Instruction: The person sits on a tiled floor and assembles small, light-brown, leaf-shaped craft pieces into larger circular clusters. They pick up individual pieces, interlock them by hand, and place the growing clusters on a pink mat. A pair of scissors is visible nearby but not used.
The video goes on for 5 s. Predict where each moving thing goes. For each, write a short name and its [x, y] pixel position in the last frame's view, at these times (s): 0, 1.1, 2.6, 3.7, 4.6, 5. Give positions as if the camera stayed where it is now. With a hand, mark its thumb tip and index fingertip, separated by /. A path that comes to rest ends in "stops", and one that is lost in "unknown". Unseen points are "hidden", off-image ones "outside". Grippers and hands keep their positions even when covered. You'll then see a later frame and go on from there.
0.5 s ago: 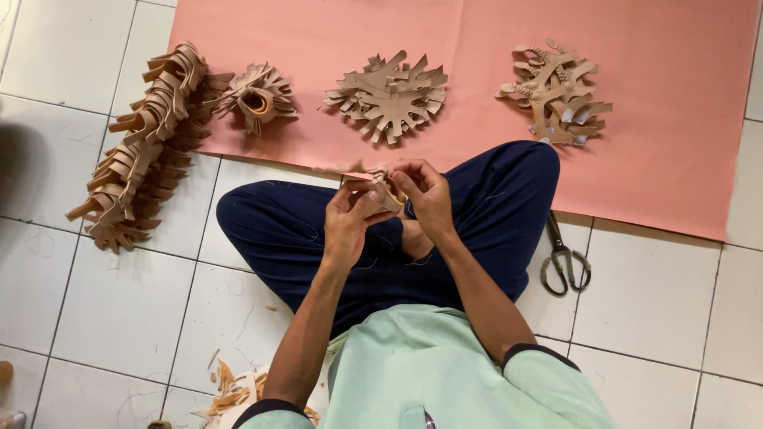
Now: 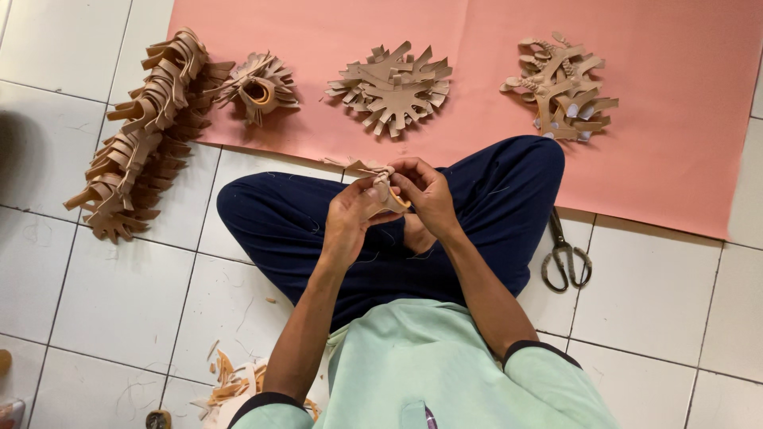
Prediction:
tan leaf-shaped piece with looped strap: [381, 188] [486, 171] [408, 150] [254, 51] [245, 69] [248, 73]
black scissors: [563, 251] [613, 261] [584, 223] hidden hidden hidden
left hand: [373, 190]/[386, 179] [511, 188]/[517, 174] [405, 150]/[401, 142] [222, 63]/[215, 48] [219, 45]/[207, 42] [261, 68]/[247, 59]
right hand: [395, 177]/[390, 169] [578, 265]/[593, 260] [573, 217]/[572, 228] [223, 63]/[215, 39] [224, 44]/[222, 28] [480, 21]/[485, 28]

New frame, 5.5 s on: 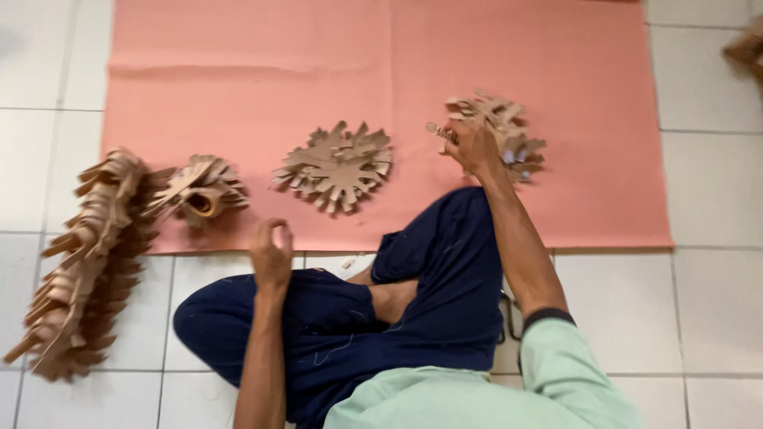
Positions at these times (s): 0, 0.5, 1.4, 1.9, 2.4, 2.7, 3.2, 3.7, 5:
tan strap piece with white tab: [453, 133] [336, 220] [353, 296] [370, 304] [395, 265] [411, 238] [405, 247] [400, 309] [371, 306]
flat tan leaf-shaped piece: [336, 173] [336, 173] [336, 173] [336, 173] [336, 173] [345, 168] [323, 196] [301, 185] [338, 211]
left hand: [285, 223]/[282, 217] [323, 211]/[316, 206] [328, 265]/[328, 255] [335, 271]/[340, 268] [365, 195]/[357, 183] [366, 162]/[360, 131] [313, 213]/[310, 213] [299, 266]/[287, 241] [348, 287]/[339, 281]
right hand: [437, 137]/[444, 122] [332, 219]/[332, 192] [342, 261]/[335, 254] [347, 278]/[344, 263] [377, 211]/[373, 213] [398, 176]/[397, 173] [386, 186]/[385, 197] [353, 252]/[346, 249] [356, 275]/[354, 261]

